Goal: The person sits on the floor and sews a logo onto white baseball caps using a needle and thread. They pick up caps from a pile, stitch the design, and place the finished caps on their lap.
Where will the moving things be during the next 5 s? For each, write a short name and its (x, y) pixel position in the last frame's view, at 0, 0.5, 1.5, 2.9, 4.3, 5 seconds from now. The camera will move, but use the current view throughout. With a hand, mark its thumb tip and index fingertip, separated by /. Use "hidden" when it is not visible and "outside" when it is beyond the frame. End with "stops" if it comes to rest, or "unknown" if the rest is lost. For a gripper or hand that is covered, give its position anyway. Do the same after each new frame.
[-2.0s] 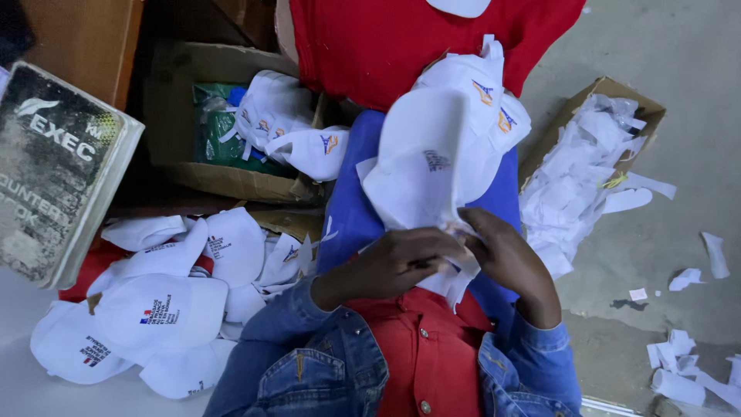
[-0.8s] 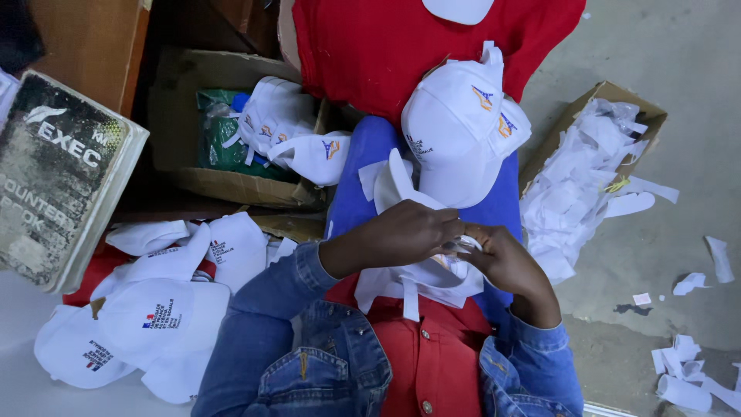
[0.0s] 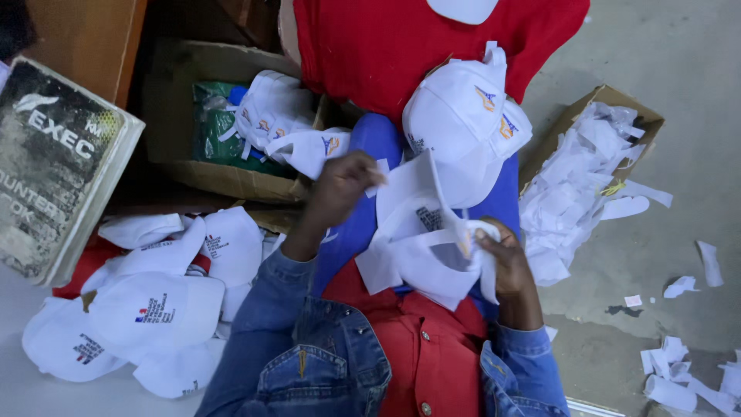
white embroidered baseball cap: (428, 232) (417, 229) (413, 226) (404, 206) (248, 243) (268, 219)
left hand: (384, 175)/(377, 174) (439, 236)/(440, 238) (433, 234)/(435, 229) (433, 263)/(435, 231) (217, 229)/(220, 217) (247, 220)/(261, 232)
right hand: (476, 234)/(476, 227) (443, 247)/(453, 246) (449, 247)/(443, 237) (463, 224)/(465, 211) (476, 207)/(462, 199) (484, 207)/(471, 202)

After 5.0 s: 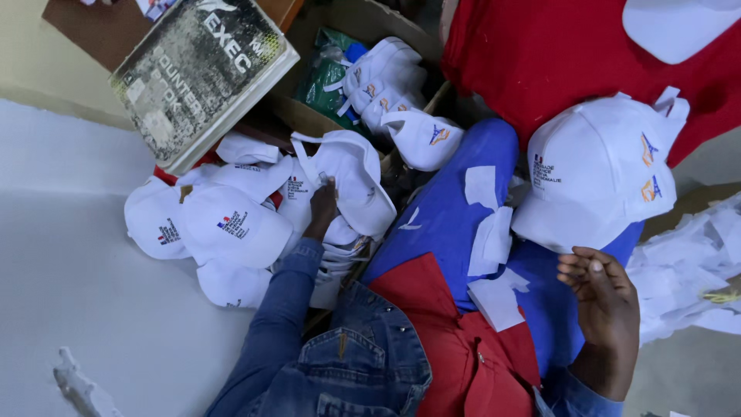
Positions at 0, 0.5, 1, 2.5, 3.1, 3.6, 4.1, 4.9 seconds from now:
white embroidered baseball cap: (353, 183) (350, 181) (280, 189) (275, 181) stops
white embroidered baseball cap: (425, 139) (425, 139) (425, 139) (432, 140) (465, 169) (475, 236) (553, 229) (546, 246)
left hand: (331, 176)/(337, 192) (353, 187)/(340, 183) (232, 180)/(228, 179) (429, 137)/(423, 99) (454, 221)/(488, 226) (534, 236)/(558, 211) (495, 231)/(521, 194) (543, 276)/(573, 252)
right hand: (594, 263)/(578, 250) (587, 263)/(571, 250) (585, 260)/(569, 248) (589, 240)/(610, 233) (507, 263)/(562, 226) (540, 254)/(522, 238) (550, 258)/(544, 252) (554, 287)/(553, 264)

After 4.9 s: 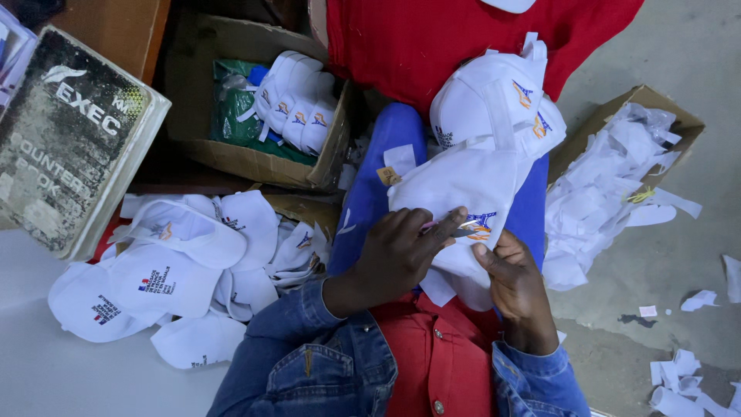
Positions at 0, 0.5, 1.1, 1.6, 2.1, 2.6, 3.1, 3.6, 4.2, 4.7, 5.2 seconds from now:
white embroidered baseball cap: (461, 208) (462, 208) (464, 210) (468, 209) (464, 210) (460, 209) (469, 214) (474, 213) (477, 210) stops
left hand: (453, 240)/(469, 210) (455, 239)/(470, 209) (440, 230)/(471, 213) (450, 231)/(469, 210) (449, 231)/(470, 210) (457, 278)/(455, 299) (464, 257)/(468, 210) (463, 244)/(471, 215) (466, 237)/(475, 213) (463, 233)/(467, 210) (459, 230)/(465, 209)

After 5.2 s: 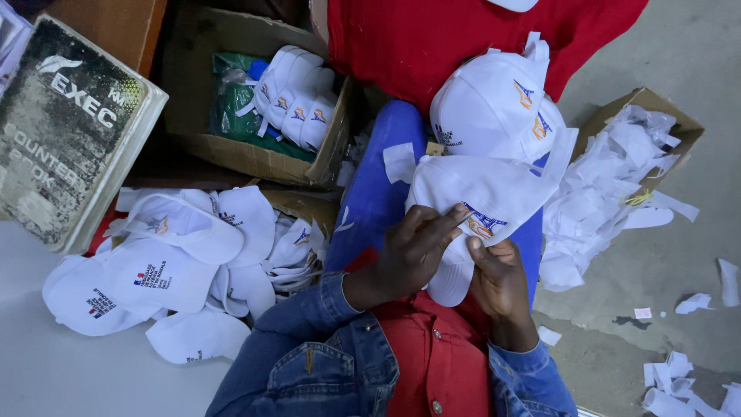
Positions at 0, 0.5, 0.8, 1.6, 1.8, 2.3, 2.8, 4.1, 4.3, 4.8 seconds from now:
white embroidered baseball cap: (480, 211) (528, 206) (466, 209) (467, 224) (466, 227) (474, 224) (455, 215) (489, 208) (486, 208) (494, 205)
small thread snips: hidden hidden hidden hidden hidden hidden (388, 213) hidden hidden (431, 203)
left hand: (458, 230)/(465, 210) (434, 268)/(458, 266) (424, 213)/(429, 210) (444, 222)/(425, 227) (436, 234)/(431, 229) (426, 241)/(426, 230) (402, 216)/(400, 221) (397, 224)/(407, 213) (421, 243)/(428, 235) (437, 195)/(428, 207)
right hand: (467, 240)/(460, 218) (473, 243)/(458, 227) (437, 246)/(450, 214) (439, 227)/(434, 228) (429, 235)/(422, 229) (462, 217)/(456, 217) (450, 257)/(449, 244) (467, 205)/(460, 225) (468, 206)/(461, 222) (462, 198)/(458, 211)

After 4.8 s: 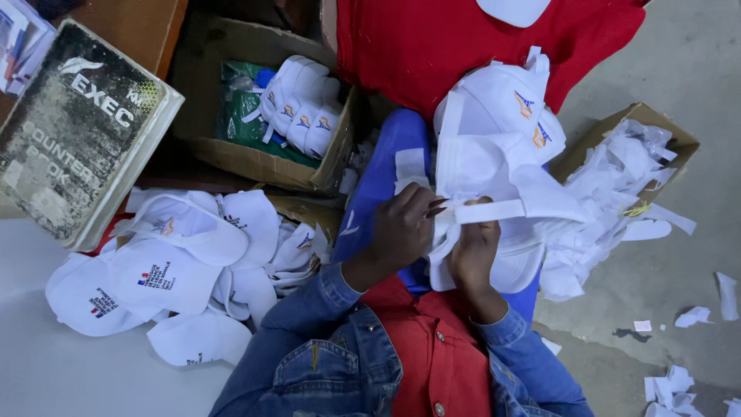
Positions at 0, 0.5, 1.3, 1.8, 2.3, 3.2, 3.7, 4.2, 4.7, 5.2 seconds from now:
white embroidered baseball cap: (498, 208) (469, 207) (457, 209) (458, 220) (458, 216) (448, 202) stops
small thread snips: (437, 206) (416, 199) (417, 194) (420, 179) (407, 187) (377, 182) (398, 198) (395, 200) (397, 196) (398, 195)
left hand: (443, 198)/(434, 210) (447, 200)/(449, 195) (431, 196)/(430, 194) (435, 201)/(423, 208) (414, 206)/(411, 187) (379, 192)/(380, 174) (390, 195)/(401, 216) (391, 203)/(397, 221) (393, 196)/(399, 216) (392, 194)/(397, 211)
right hand: (467, 202)/(462, 214) (454, 205)/(461, 206) (439, 199)/(445, 218) (438, 192)/(442, 165) (432, 182)/(437, 177) (408, 178)/(407, 195) (412, 181)/(412, 199) stops

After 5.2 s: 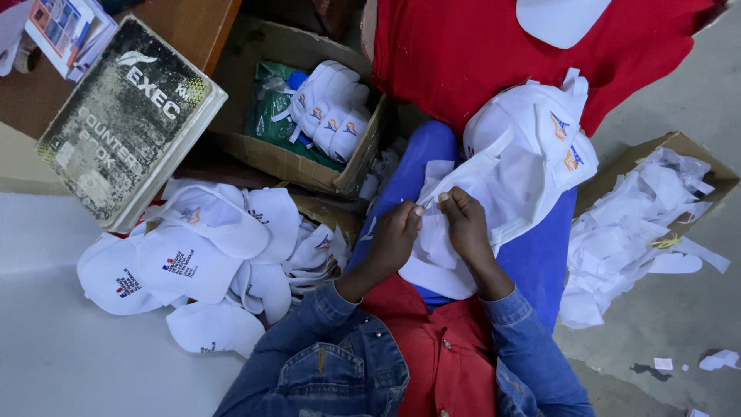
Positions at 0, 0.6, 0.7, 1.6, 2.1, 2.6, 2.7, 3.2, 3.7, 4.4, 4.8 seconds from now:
white embroidered baseball cap: (475, 220) (472, 220) (473, 221) (470, 219) (471, 219) (463, 205) (465, 216) (478, 219) (483, 222) (474, 217) (471, 220)
small thread snips: (424, 206) (424, 205) (425, 205) (427, 200) (428, 197) (406, 198) (415, 200) (423, 208) (424, 212) (430, 178) (417, 195)
white embroidery backing piece: hidden hidden hidden (439, 234) (445, 234) (586, 233) (528, 258) hidden hidden hidden hidden
left hand: (418, 205)/(421, 222) (418, 203)/(419, 221) (420, 204)/(419, 221) (424, 200)/(425, 213) (434, 205)/(430, 203) (420, 206)/(408, 210) (437, 207)/(427, 207) (441, 217)/(433, 213) (439, 216)/(436, 219) (448, 185)/(440, 199) (412, 201)/(426, 174)
right hand: (443, 195)/(439, 209) (444, 194)/(440, 210) (443, 195)/(440, 210) (445, 193)/(440, 209) (450, 197)/(454, 213) (584, 194)/(593, 205) (533, 213)/(539, 217) (509, 214)/(519, 211) (463, 191)/(458, 200) (455, 197)/(453, 199) (438, 192)/(437, 192)

